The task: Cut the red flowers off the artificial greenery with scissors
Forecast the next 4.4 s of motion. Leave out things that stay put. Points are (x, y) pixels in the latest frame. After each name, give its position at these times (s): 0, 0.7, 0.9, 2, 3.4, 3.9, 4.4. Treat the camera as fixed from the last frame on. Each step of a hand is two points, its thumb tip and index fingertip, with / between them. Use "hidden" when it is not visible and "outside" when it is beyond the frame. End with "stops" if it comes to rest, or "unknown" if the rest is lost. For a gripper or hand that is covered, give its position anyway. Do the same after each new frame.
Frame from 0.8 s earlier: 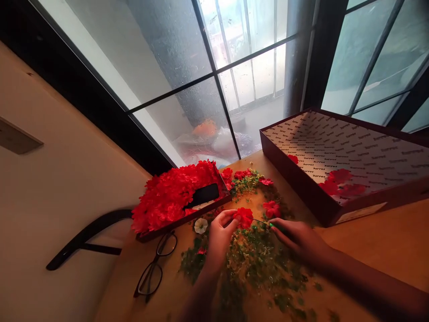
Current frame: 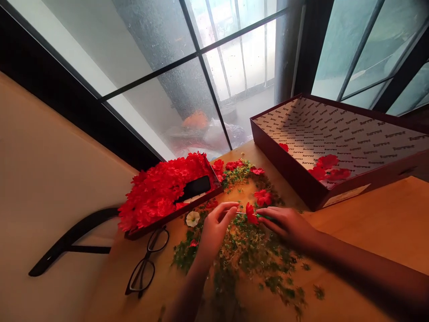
green-handled needle tool: (257, 216) (257, 235) (275, 216) (272, 213) (270, 212) (270, 212) (268, 216)
red fabric flower: (251, 214) (264, 234) (267, 213) (262, 213) (262, 212) (263, 213) (261, 216)
left hand: (238, 211)/(242, 207) (257, 236)/(261, 233) (220, 202)/(225, 199) (242, 206)/(242, 204) (240, 205)/(239, 203) (242, 207)/(242, 206) (250, 215)/(254, 213)
right hand: (262, 221)/(254, 215) (266, 239)/(263, 239) (267, 218)/(265, 220) (265, 215)/(265, 219) (267, 216)/(266, 219) (267, 217)/(265, 220) (266, 222)/(263, 223)

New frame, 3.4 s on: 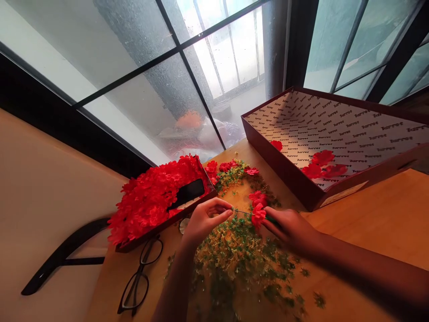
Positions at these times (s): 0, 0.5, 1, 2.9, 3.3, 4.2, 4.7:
green-handled needle tool: (265, 216) (266, 217) (264, 221) hidden hidden (258, 219) (260, 225)
red fabric flower: (258, 215) (259, 216) (257, 220) hidden hidden (318, 174) (318, 174)
left hand: (233, 212)/(232, 210) (235, 214)/(235, 212) (243, 223)/(248, 219) (217, 210)/(220, 208) (228, 218)/(234, 215) (234, 216)/(229, 213) (258, 230)/(261, 227)

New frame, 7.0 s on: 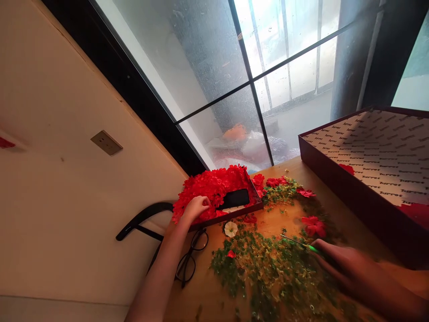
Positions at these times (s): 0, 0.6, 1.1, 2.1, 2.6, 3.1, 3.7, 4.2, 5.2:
green-handled needle tool: (310, 248) (312, 253) (309, 245) (308, 246) (311, 250) (308, 262) (331, 234) (316, 242) (299, 239)
red fabric flower: hidden (271, 220) (280, 228) (293, 237) (300, 246) (316, 266) (321, 229) (309, 241) (306, 245)
left hand: (210, 207)/(211, 207) (267, 218)/(267, 217) (280, 229)/(274, 221) (295, 240)/(293, 236) (296, 245)/(295, 243) (315, 266)/(315, 266) (276, 229)/(278, 227) (273, 233)/(273, 234) (280, 228)/(282, 229)
right hand: (317, 257)/(308, 249) (316, 262)/(312, 262) (315, 254)/(314, 258) (314, 253)/(312, 254) (317, 258)/(305, 247) (316, 272)/(311, 273) (326, 235)/(309, 225) (316, 248)/(306, 246) (313, 251)/(311, 257)

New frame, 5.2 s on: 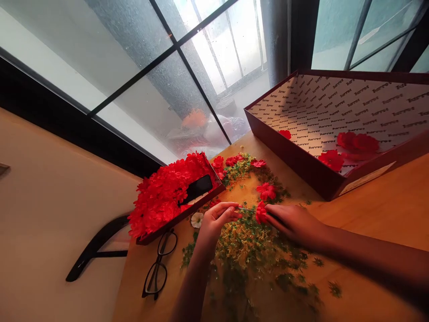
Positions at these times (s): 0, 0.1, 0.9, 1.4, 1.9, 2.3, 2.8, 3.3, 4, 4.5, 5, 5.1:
green-handled needle tool: (255, 210) (254, 211) (264, 219) (269, 222) (256, 228) (257, 229) (257, 229) (257, 229) (258, 207) (275, 185) (305, 149) (266, 194)
red fabric flower: (261, 213) (260, 213) (258, 218) (264, 221) (267, 227) (276, 231) (270, 229) (267, 229) (267, 208) (284, 181) (303, 152) (309, 141)
left hand: (235, 207)/(239, 206) (237, 209)/(238, 207) (254, 223)/(253, 218) (257, 228)/(257, 223) (262, 232)/(261, 231) (271, 241)/(264, 233) (262, 238)/(260, 235) (259, 233)/(260, 231) (231, 221)/(229, 208) (212, 221)/(216, 219) (240, 213)/(244, 209) (241, 211)/(243, 208)
right hand: (265, 217)/(266, 221) (265, 216)/(266, 221) (266, 225)/(260, 225) (267, 226)/(259, 226) (270, 235)/(264, 234) (275, 238)/(273, 245) (273, 237)/(265, 237) (272, 233)/(266, 231) (270, 219)/(269, 218) unknown

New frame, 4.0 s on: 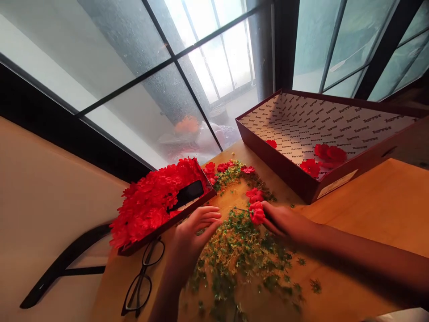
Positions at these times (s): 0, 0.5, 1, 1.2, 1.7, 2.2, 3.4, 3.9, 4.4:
green-handled needle tool: (248, 211) (263, 189) (287, 156) (256, 198) (256, 210) (255, 213) hidden hidden hidden
red fabric flower: (257, 213) (272, 187) (287, 161) (292, 152) stops
left hand: (223, 224)/(220, 212) (204, 225)/(207, 224) (231, 218)/(235, 214) (232, 215)/(234, 213) (219, 204)/(223, 203) (231, 210)/(235, 208) (149, 223)/(147, 219) (144, 216)/(146, 217) (152, 203)/(152, 199)

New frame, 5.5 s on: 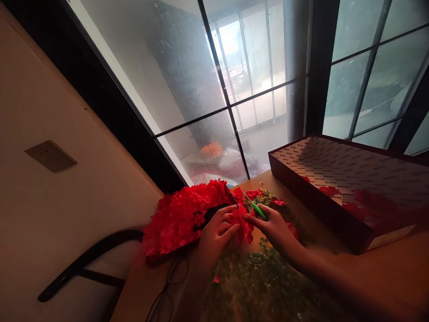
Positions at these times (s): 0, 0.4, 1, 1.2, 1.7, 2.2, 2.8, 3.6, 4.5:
green-handled needle tool: (257, 209) (257, 205) (255, 208) (255, 209) (255, 203) (248, 217) (250, 215) (258, 224) (268, 197)
red fabric flower: (241, 223) (240, 221) (239, 219) (238, 217) (237, 220) (225, 214) (229, 212) (246, 226) (262, 196)
left hand: (238, 224)/(236, 208) (237, 224)/(233, 210) (234, 218)/(237, 212) (239, 222)/(235, 220) (237, 219)/(235, 217) (224, 215)/(222, 211) (226, 215)/(225, 209) (243, 228)/(242, 226) (257, 249)/(257, 249)
right hand: (245, 216)/(253, 222) (248, 210)/(256, 218) (247, 214)/(253, 220) (247, 216)/(258, 222) (248, 214)/(255, 215) (252, 221)/(259, 231) (255, 218)/(262, 228) (251, 229)/(247, 233) (266, 196)/(264, 206)

